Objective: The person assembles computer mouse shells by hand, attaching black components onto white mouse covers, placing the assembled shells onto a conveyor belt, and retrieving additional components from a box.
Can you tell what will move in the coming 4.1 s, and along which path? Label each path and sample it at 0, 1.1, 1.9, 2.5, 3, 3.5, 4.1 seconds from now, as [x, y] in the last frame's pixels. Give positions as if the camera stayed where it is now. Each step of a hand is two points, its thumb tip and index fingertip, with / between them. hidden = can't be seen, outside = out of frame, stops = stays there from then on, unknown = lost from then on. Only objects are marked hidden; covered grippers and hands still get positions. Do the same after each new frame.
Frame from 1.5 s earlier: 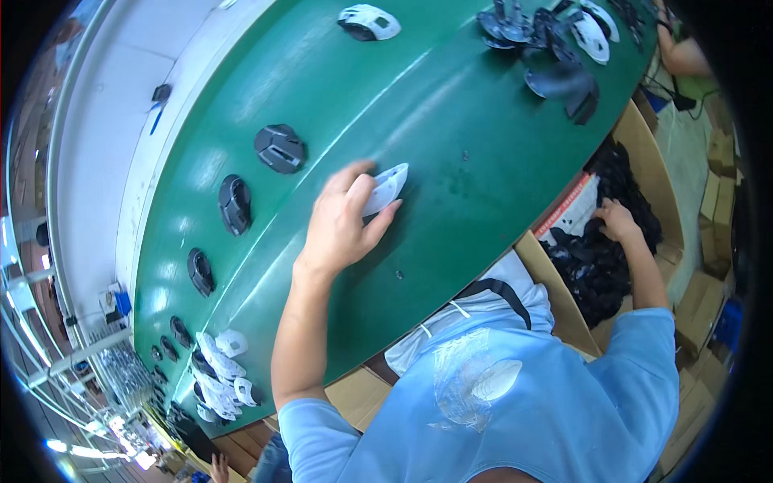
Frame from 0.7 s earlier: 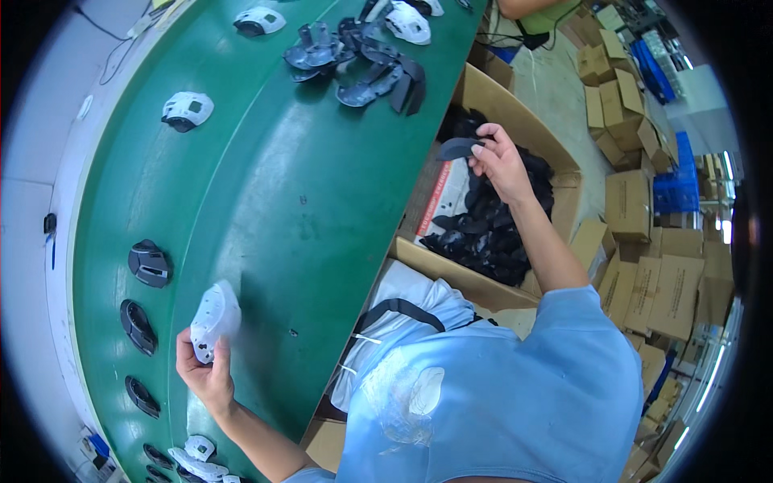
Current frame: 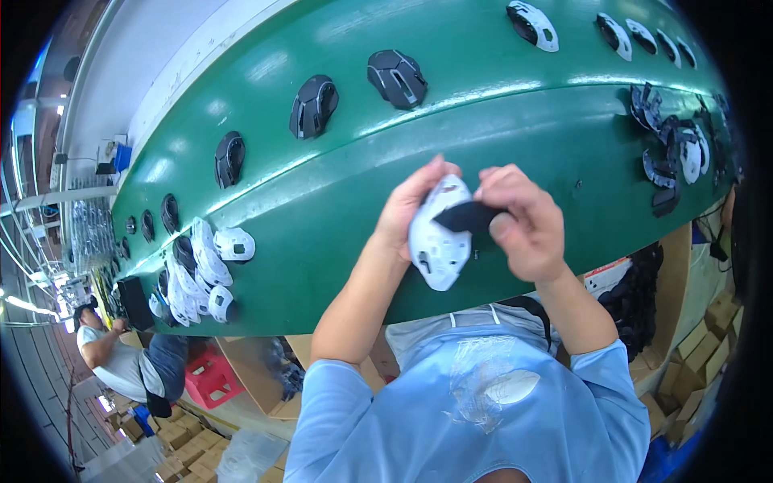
white mouse shell: [440, 235] [429, 206] [440, 200] [450, 201] [426, 187] [442, 158] [464, 178]
black side panel: [469, 217] [462, 205] [446, 170] [457, 173] [438, 162] hidden hidden
left hand: [429, 154]/[452, 180] [436, 217]/[423, 182] [426, 172]/[438, 168] [439, 171]/[438, 176] [402, 163]/[418, 157] [393, 140]/[415, 129] [413, 161]/[464, 128]
right hand: [487, 220]/[478, 199] [472, 220]/[464, 183] [455, 182]/[460, 174] [464, 178]/[466, 172] [456, 176]/[460, 171] [465, 214]/[465, 185] [575, 186]/[564, 179]

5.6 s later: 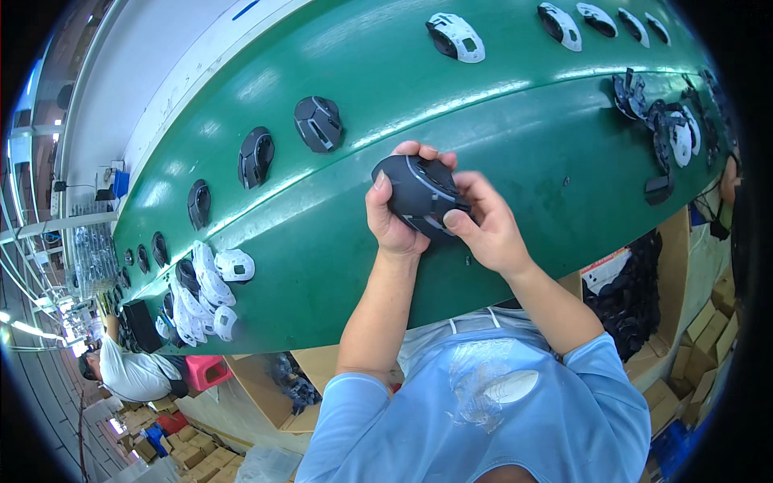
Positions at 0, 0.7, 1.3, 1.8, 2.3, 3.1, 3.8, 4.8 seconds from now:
white mouse shell: [419, 196] [434, 192] [378, 100] [351, 86] stops
black mouse top cover: [417, 192] [439, 192] [381, 100] [351, 86] stops
white mouse shell: [455, 37] [455, 37] [455, 37] [457, 48] [521, 114] [428, 177] [432, 196] [394, 189]
black side panel: hidden hidden hidden hidden [573, 293] [467, 190] [487, 204] [430, 182]
left hand: [374, 177]/[411, 142] [430, 197]/[431, 175] [361, 57]/[358, 76] [402, 56]/[428, 28] [467, 125]/[453, 90] [389, 161]/[436, 134] [405, 149]/[441, 160] [387, 183]/[389, 163]
right hand: [456, 211]/[460, 181] [441, 208]/[442, 174] [513, 174]/[509, 131] [655, 256]/[652, 250] [572, 291]/[578, 288] [490, 191]/[492, 163] [478, 217]/[460, 183] [432, 195]/[424, 157]

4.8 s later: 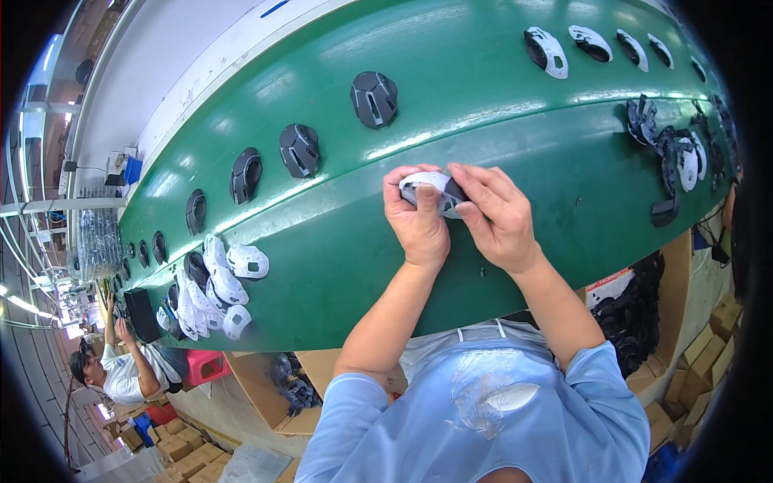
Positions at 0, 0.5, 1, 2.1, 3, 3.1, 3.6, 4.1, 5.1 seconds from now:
white mouse shell: [431, 193] [433, 192] [471, 175] [425, 163] [418, 189] [439, 191] [464, 192] [456, 191] [453, 199]
black side panel: [455, 192] [456, 190] hidden [455, 165] hidden hidden hidden hidden hidden
black mouse top cover: [663, 211] [663, 211] [663, 211] [663, 211] [666, 225] [657, 205] [475, 193] [456, 189] [453, 199]
left hand: [415, 190]/[415, 171] [424, 187]/[419, 171] [466, 168]/[463, 157] [419, 164]/[423, 153] [452, 196]/[431, 148] [437, 196]/[446, 146] [445, 209]/[472, 151] [415, 164]/[455, 139] [440, 192]/[460, 167]
right hand: [456, 205]/[452, 168] [463, 203]/[456, 170] [486, 161]/[482, 156] [478, 198]/[484, 178] [665, 214]/[676, 210] [653, 208]/[667, 200] [483, 226]/[493, 204] [490, 213]/[497, 182] [464, 230]/[471, 188]

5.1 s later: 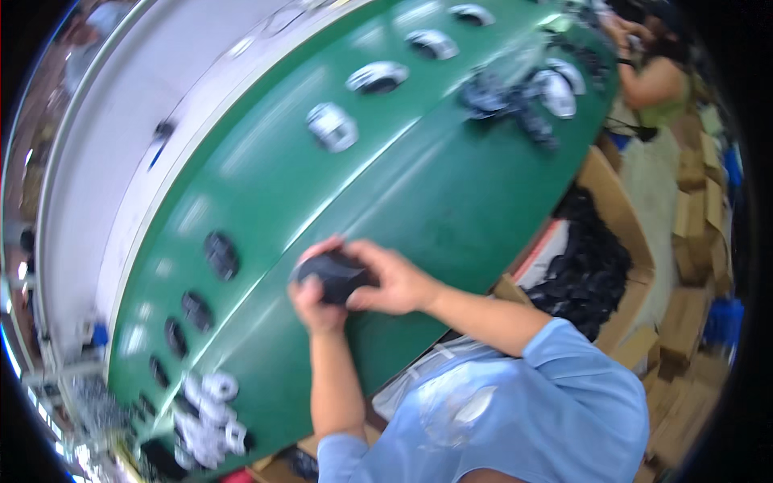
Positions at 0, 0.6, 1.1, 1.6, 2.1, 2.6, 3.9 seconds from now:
white mouse shell: [333, 278] [337, 274] [276, 259] [224, 245] stops
black mouse top cover: [333, 278] [335, 273] [273, 258] [224, 245] stops
white mouse shell: [332, 127] [332, 127] [332, 127] [296, 160] [356, 218] [333, 279] [319, 277]
black side panel: hidden hidden hidden hidden [567, 223] [347, 266] [328, 251]
left hand: [306, 286]/[320, 253] [320, 261]/[330, 258] [298, 162]/[316, 122] [295, 171]/[275, 149] [368, 229]/[350, 213] [293, 273]/[317, 242] [316, 263]/[308, 257]
right hand: [344, 302]/[337, 264] [343, 267]/[336, 245] [502, 216]/[493, 209] [542, 263]/[551, 257] [569, 223]/[570, 211] [368, 264]/[358, 250] [336, 255]/[319, 237]

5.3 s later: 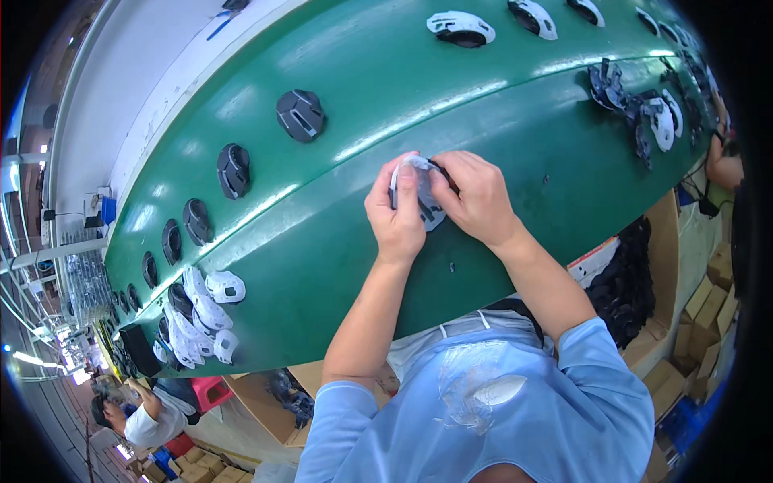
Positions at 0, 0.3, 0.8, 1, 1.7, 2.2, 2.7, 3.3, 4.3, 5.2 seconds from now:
white mouse shell: [419, 193] [406, 178] [389, 175] [398, 149] [434, 179] [422, 195] [432, 190] [430, 191] [432, 194] [353, 110]
black side panel: [442, 175] [420, 157] [390, 166] hidden hidden hidden hidden hidden hidden hidden
black mouse top cover: hidden hidden hidden [643, 138] [443, 199] [441, 192] [439, 192] [446, 191] [432, 191] [355, 110]
left hand: [403, 167]/[413, 159] [379, 159]/[389, 147] [362, 144]/[355, 144] [403, 156]/[368, 126] [399, 190]/[420, 140] [408, 216]/[413, 148] [426, 221]/[429, 146] [420, 221]/[434, 147] [388, 171]/[417, 145] [337, 77]/[323, 83]
right hand: [437, 172]/[439, 164] [436, 172]/[435, 162] [478, 176]/[482, 159] [622, 136]/[635, 129] [479, 177]/[468, 160] [451, 207]/[463, 172] [448, 214]/[459, 182] [452, 214]/[453, 185] [435, 232]/[447, 179] [493, 185]/[489, 137]

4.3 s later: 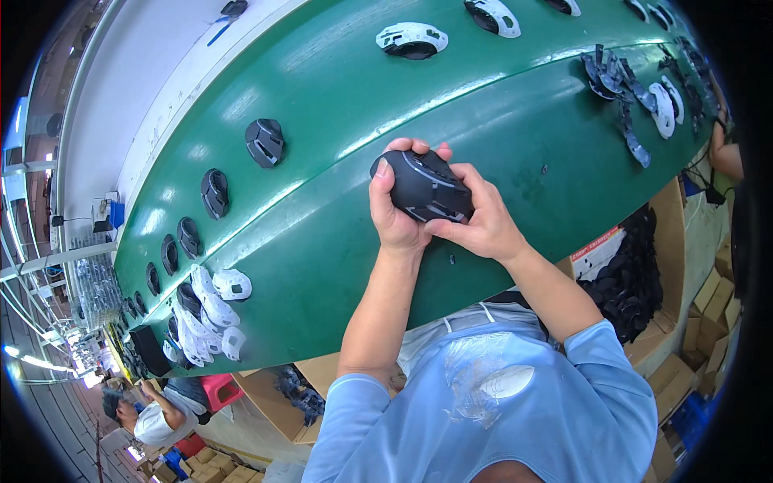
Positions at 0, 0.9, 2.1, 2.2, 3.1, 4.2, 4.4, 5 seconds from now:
white mouse shell: [422, 187] [344, 114] [318, 113] stops
black mouse top cover: [422, 185] [345, 114] [318, 113] stops
white mouse shell: [412, 40] [412, 40] [436, 182] [433, 182] [412, 195] [416, 183] [422, 187] [397, 178]
black side panel: hidden hidden hidden hidden [429, 202] [439, 165] [446, 166] [409, 162]
left hand: [380, 167]/[408, 141] [331, 80]/[319, 86] [418, 151]/[441, 152] [402, 147]/[442, 149] [371, 183]/[407, 156] [402, 162]/[402, 155] [414, 162]/[418, 159] [371, 158]/[381, 149]
right hand: [430, 226]/[440, 173] [485, 176]/[480, 130] [614, 269]/[621, 260] [616, 266]/[622, 259] [446, 208]/[435, 178] [444, 177]/[433, 147] [443, 167]/[439, 151] [428, 179]/[427, 170]

